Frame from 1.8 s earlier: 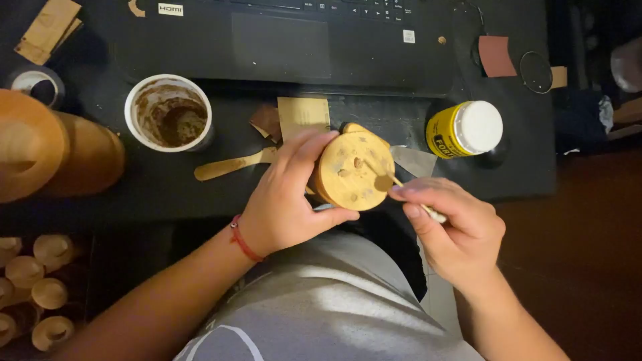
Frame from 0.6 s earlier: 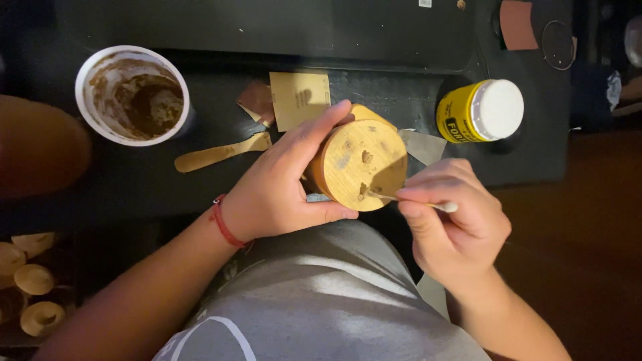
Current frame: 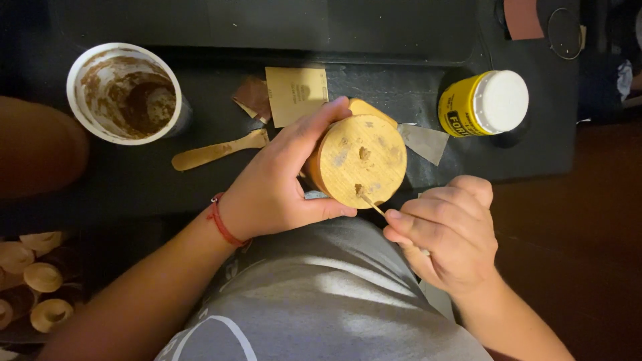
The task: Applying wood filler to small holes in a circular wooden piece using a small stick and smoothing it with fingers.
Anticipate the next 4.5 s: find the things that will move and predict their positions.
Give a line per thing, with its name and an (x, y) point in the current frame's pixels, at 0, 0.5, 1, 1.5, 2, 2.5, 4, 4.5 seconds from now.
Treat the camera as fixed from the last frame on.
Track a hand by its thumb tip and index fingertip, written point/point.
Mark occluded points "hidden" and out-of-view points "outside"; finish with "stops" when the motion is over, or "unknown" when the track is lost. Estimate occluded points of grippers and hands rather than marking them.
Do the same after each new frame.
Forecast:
wooden cotton swab stick: (393, 222) (391, 223) (389, 218) (386, 213) (389, 210) (384, 208) (381, 213) (390, 212)

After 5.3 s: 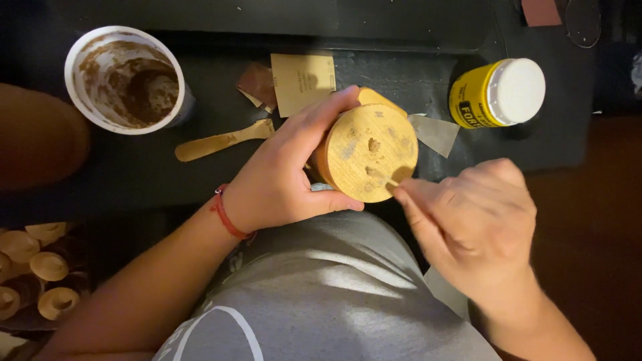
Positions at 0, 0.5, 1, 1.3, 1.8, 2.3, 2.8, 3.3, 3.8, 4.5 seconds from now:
wooden cotton swab stick: (394, 183) (413, 175) (402, 176) (400, 170) (372, 147) (403, 141) (388, 143) (374, 138) (394, 138) (396, 107)
left hand: (361, 208)/(355, 96) (361, 211)/(353, 95) (362, 211)/(353, 93) (361, 211)/(353, 93) (361, 208)/(347, 125) (359, 218)/(357, 132) (357, 214)/(357, 133) (353, 213)/(351, 134) (353, 219)/(360, 146) (356, 215)/(355, 143)
right hand: (399, 192)/(405, 197) (429, 178)/(422, 174) (427, 182)/(415, 175) (426, 175)/(417, 169) (396, 163)/(386, 154) (421, 145)/(418, 151) (406, 146)/(400, 150) (392, 133)/(390, 142) (381, 149)/(376, 135) (391, 103)/(383, 110)

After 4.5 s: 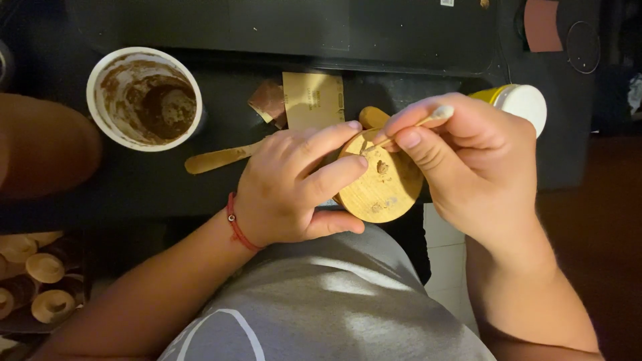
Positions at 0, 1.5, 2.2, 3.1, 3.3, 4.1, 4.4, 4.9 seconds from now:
wooden cotton swab stick: (406, 130) (407, 154) (410, 154) (410, 146) (406, 150) (413, 145) (408, 150) (387, 165)
left hand: (363, 233)/(363, 162) (361, 233)/(362, 150) (366, 229)/(358, 147) (363, 228)/(363, 164) (362, 228)/(364, 162) (368, 227)/(364, 163) (367, 226)/(363, 163) (371, 226)/(353, 162)
right hand: (401, 127)/(393, 132) (399, 150)/(396, 151) (403, 151)/(397, 150) (405, 141)/(391, 146) (398, 145)/(390, 149) (405, 142)/(394, 144) (403, 145)/(391, 152) (386, 164)/(383, 158)

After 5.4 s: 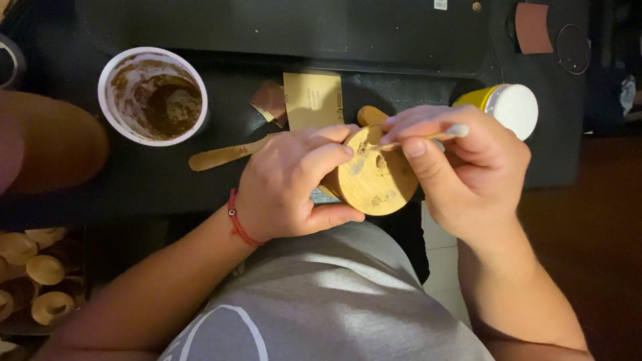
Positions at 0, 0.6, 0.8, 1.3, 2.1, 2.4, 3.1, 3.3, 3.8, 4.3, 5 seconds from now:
wooden cotton swab stick: (419, 139) (412, 140) (414, 143) (456, 137) (478, 172) (476, 175) (472, 175) (475, 181) (476, 181) (445, 151) (449, 140)
left hand: (367, 217)/(349, 153) (364, 218)/(361, 157) (364, 219)/(362, 154) (366, 226)/(366, 154) (381, 233)/(369, 151) (381, 225)/(355, 150) (390, 235)/(365, 156) (379, 229)/(364, 162) (384, 231)/(364, 160) (374, 218)/(356, 164) (373, 214)/(357, 169)
right hand: (409, 135)/(405, 142) (403, 137)/(402, 137) (401, 139)/(401, 142) (453, 131)/(445, 131) (481, 173)/(466, 166) (477, 177)/(463, 168) (477, 176)/(461, 169) (478, 180)/(461, 175) (479, 184)/(457, 176) (442, 151)/(434, 150) (453, 139)/(439, 135)

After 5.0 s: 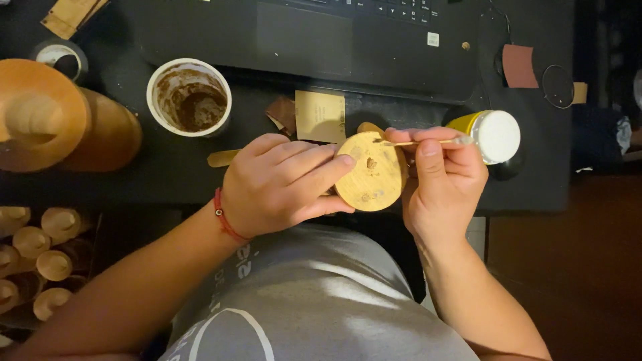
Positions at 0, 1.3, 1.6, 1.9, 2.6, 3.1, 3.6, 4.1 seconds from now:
wooden cotton swab stick: (425, 142) (430, 147) (428, 147) (426, 151) (428, 153) (433, 148) (422, 207) (407, 206)
left hand: (361, 206)/(347, 163) (366, 218)/(356, 155) (360, 218)/(351, 154) (359, 214)/(353, 153) (361, 212)/(360, 149) (346, 209)/(347, 164) (329, 179)/(326, 181) (353, 215)/(352, 192)
right hand: (427, 141)/(417, 139) (432, 145)/(418, 144) (431, 145)/(417, 145) (431, 151)/(418, 149) (433, 153)/(420, 150) (436, 149)/(426, 145) (424, 204)/(424, 205) (401, 202)/(405, 203)

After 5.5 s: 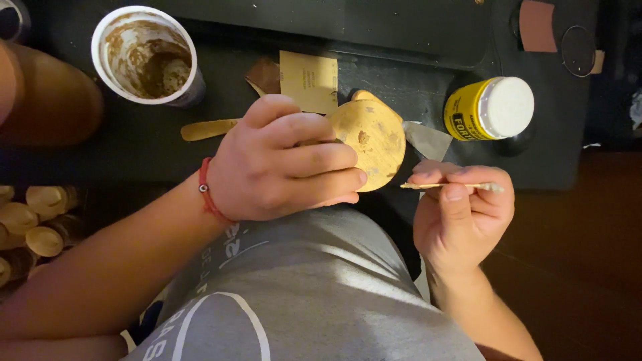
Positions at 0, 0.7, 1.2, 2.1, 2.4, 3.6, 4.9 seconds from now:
wooden cotton swab stick: (451, 186) (452, 190) (455, 193) (435, 174) (438, 170) (343, 89) (337, 80)
left hand: (360, 191)/(361, 180) (356, 169)/(354, 176) (363, 188)/(359, 171) (372, 127)/(348, 141) (326, 65)/(318, 66) (292, 127)/(276, 135) (350, 196)/(346, 96)
right hand: (454, 185)/(457, 180) (454, 191)/(454, 183) (457, 193)/(458, 187) (436, 176)/(444, 171) (441, 174)/(453, 169) (379, 84)/(368, 77) (359, 224)/(344, 148)

